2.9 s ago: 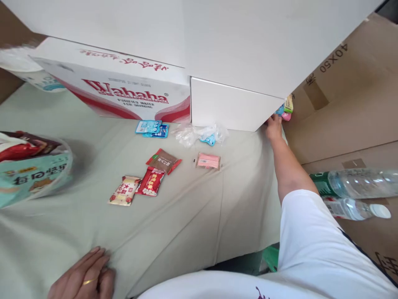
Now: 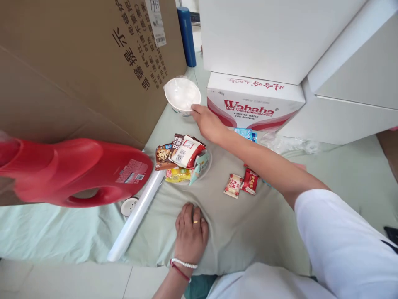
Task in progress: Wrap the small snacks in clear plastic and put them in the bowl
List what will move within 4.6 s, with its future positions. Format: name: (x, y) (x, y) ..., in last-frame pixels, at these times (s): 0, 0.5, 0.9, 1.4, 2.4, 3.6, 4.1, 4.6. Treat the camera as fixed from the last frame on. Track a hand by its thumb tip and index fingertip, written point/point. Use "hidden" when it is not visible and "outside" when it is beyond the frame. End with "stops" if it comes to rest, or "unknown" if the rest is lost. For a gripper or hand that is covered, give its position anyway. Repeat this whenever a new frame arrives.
white paper bowl: (182, 96) (265, 212) (276, 234) (265, 223) (270, 231) outside (391, 165) (391, 165)
clear plastic wrap piece: hidden (311, 147) (311, 147) (311, 147) (311, 147) (311, 147) (327, 152) (317, 147)
crumpled plastic wrap wad: (181, 91) (257, 203) (262, 219) (275, 186) (294, 137) stops
left hand: (201, 218)/(201, 206) (254, 217)/(240, 194) (270, 240)/(250, 204) (251, 221)/(243, 202) (249, 226)/(242, 209) unknown
right hand: (193, 116)/(187, 115) (274, 245)/(258, 233) (265, 236)/(258, 217) unknown

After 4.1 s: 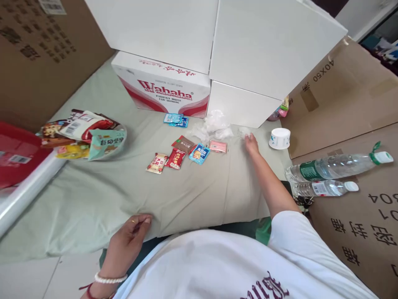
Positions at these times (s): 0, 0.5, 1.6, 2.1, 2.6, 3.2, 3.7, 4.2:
white paper bowl: (280, 139) (280, 139) (295, 106) hidden hidden (294, 94) stops
clear plastic bowl: (99, 140) (99, 140) (99, 140) (99, 140) (99, 140) (128, 147) (174, 127) (230, 195)
bunch of assorted snack packets: (84, 135) (84, 135) (84, 135) (84, 135) (84, 135) (121, 137) (173, 128) (170, 133)
yellow snack packet: (72, 151) (72, 151) (72, 151) (72, 151) (72, 151) (107, 147) (162, 148) (199, 148)
left hand: (151, 220)/(150, 220) (112, 240)/(114, 235) unknown
right hand: (247, 134)/(249, 132) (268, 141)/(281, 134) (301, 108)/(300, 112) unknown

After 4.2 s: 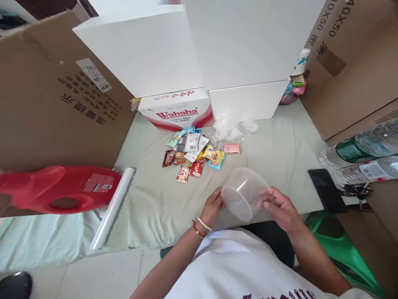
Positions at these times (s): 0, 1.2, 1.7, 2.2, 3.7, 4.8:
clear plastic bowl: (245, 194) (263, 144) (266, 146) (254, 132) (249, 136) (249, 136)
clear plastic wrap piece: (250, 127) (246, 158) (213, 197) (199, 198) (232, 178) (219, 187)
left hand: (226, 195)/(228, 194) (185, 208)/(193, 204) (209, 203)/(208, 200) (194, 206)/(192, 203) (220, 193)/(217, 197) (203, 190)/(203, 195)
right hand: (265, 203)/(260, 197) (243, 164)/(243, 161) (262, 164)/(265, 154) (245, 144)/(248, 136) (233, 177)/(242, 168) (229, 190)/(235, 178)

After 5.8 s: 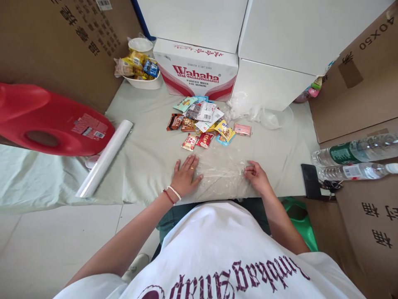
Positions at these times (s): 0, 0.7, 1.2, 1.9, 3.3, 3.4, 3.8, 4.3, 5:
yellow snack packet: (225, 130) (225, 130) (225, 130) (225, 130) (225, 130) (213, 174) (231, 168) (213, 172) (218, 172)
cream and red snack packet: (190, 142) (190, 142) (190, 142) (190, 142) (190, 142) (190, 142) (190, 142) (190, 142) (202, 143)
left hand: (200, 175)/(198, 158) (189, 179)/(199, 160) (200, 171)/(198, 175) (199, 163)/(201, 155) (203, 172)/(205, 160) (204, 172)/(205, 160) (202, 174)/(202, 160) stops
right hand: (248, 170)/(249, 162) (233, 207)/(225, 204) (211, 185)/(210, 187) (198, 194)/(191, 191) (216, 162)/(218, 158) (211, 173)/(214, 162) (237, 173)/(228, 162) (211, 167)/(204, 163) (204, 153)/(202, 151)

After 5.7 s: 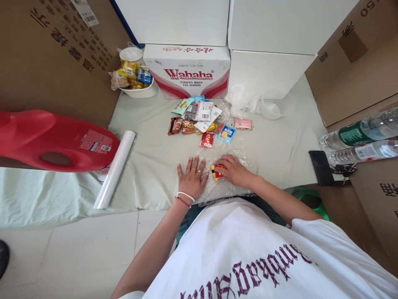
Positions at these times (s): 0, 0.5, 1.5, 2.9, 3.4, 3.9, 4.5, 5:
yellow snack packet: (217, 174) (222, 164) (217, 172) (217, 171) (222, 172) (221, 173) hidden hidden
cream and red snack packet: (219, 170) (225, 164) (219, 170) (218, 169) (222, 168) (221, 169) (214, 164) (219, 167)
clear plastic wrap piece: (224, 177) (223, 174) (222, 175) (216, 165) (226, 167) (228, 167) (216, 164) (226, 171)
left hand: (207, 173)/(205, 160) (204, 171)/(201, 159) (202, 172)/(199, 160) (190, 164)/(190, 161) (214, 175)/(221, 163) (210, 164)/(207, 160) (211, 163)/(211, 163) (219, 181)/(225, 172)
right hand: (223, 173)/(214, 169) (226, 170)/(218, 163) (221, 176)/(214, 168) (221, 168)/(216, 166) (225, 157)/(221, 157) (226, 150)/(227, 151) (220, 176)/(212, 172) (235, 177)/(236, 171)

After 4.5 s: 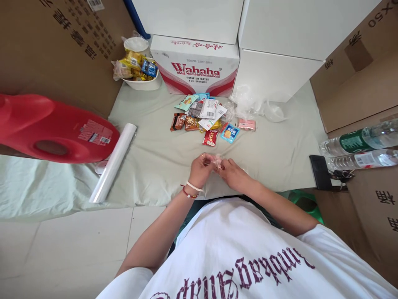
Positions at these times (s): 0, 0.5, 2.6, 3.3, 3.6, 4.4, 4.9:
cream and red snack packet: (216, 163) (221, 166) (272, 112) stops
clear plastic wrap piece: (218, 163) (228, 171) (274, 113) stops
clear plastic wrap piece: (229, 113) (229, 113) (232, 115) (233, 161) (238, 164) (235, 163) (233, 169)
left hand: (214, 162)/(213, 162) (221, 180)/(227, 171) (201, 184)/(205, 177) (221, 160)/(226, 157) (234, 168)/(231, 166) (231, 178)/(231, 168) (218, 166)/(219, 164)
right hand: (222, 175)/(214, 171) (237, 177)/(238, 171) (236, 113)/(234, 110) (240, 161)/(241, 162) (254, 159)/(254, 160) (237, 157)/(238, 161) (237, 161)/(234, 164)

